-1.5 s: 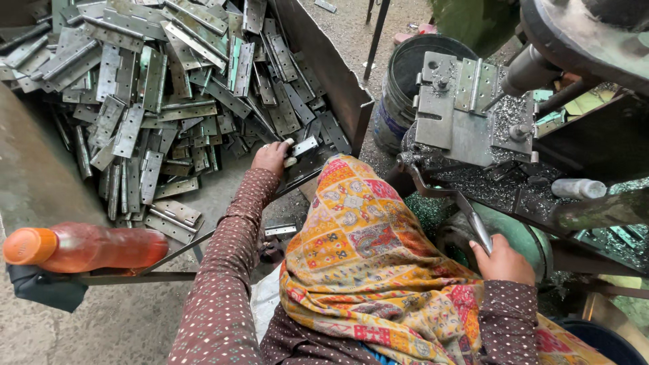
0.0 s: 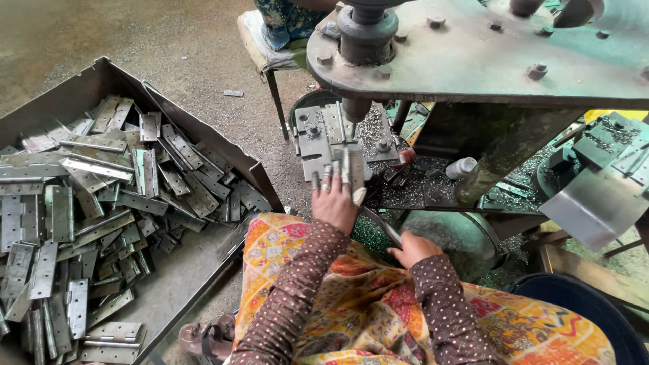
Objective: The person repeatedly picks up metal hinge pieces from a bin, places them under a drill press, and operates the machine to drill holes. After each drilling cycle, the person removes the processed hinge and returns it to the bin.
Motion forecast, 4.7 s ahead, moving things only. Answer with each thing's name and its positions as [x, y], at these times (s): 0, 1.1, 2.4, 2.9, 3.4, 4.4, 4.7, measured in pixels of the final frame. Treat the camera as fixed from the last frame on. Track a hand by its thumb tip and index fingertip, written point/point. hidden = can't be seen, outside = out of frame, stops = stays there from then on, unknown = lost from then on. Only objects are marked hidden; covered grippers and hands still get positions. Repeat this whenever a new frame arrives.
bent metal lever handle: [387, 231] [383, 217] [385, 216] [383, 236] [390, 218] [385, 215] [382, 219]
steel hinge: [346, 165] [338, 146] [340, 124] [341, 123] [366, 181] [328, 159] [353, 165]
left hand: [351, 194]/[341, 169] [345, 172]/[339, 164] [339, 157]/[339, 153] [340, 147]/[338, 148] [356, 194]/[357, 183] [330, 175]/[312, 160] [363, 192]/[347, 167]
right hand: [389, 249]/[406, 244] [391, 239]/[403, 236] [390, 237]/[401, 236] [385, 248]/[400, 245] [401, 204]/[412, 201] [395, 218]/[406, 210] [386, 237]/[399, 230]

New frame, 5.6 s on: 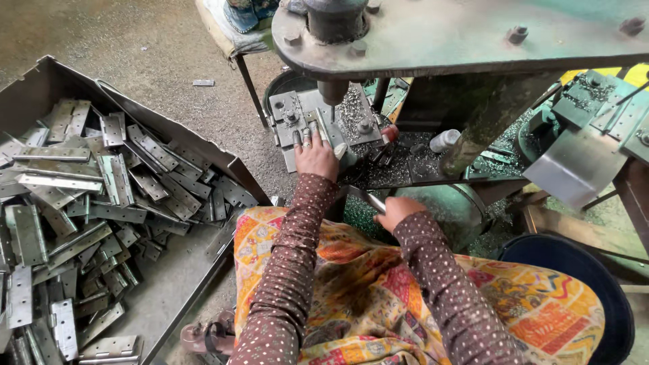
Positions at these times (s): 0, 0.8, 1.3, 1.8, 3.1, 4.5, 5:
steel hinge: [324, 130] [318, 112] [317, 113] [316, 107] [320, 103] stops
steel hinge: hidden hidden hidden hidden [187, 192] [316, 147] [355, 183]
left hand: [327, 151]/[323, 149] [327, 139]/[322, 135] [323, 145]/[321, 142] [325, 147]/[321, 146] [216, 201]/[186, 193] [326, 179]/[323, 155] [352, 202]/[349, 187]

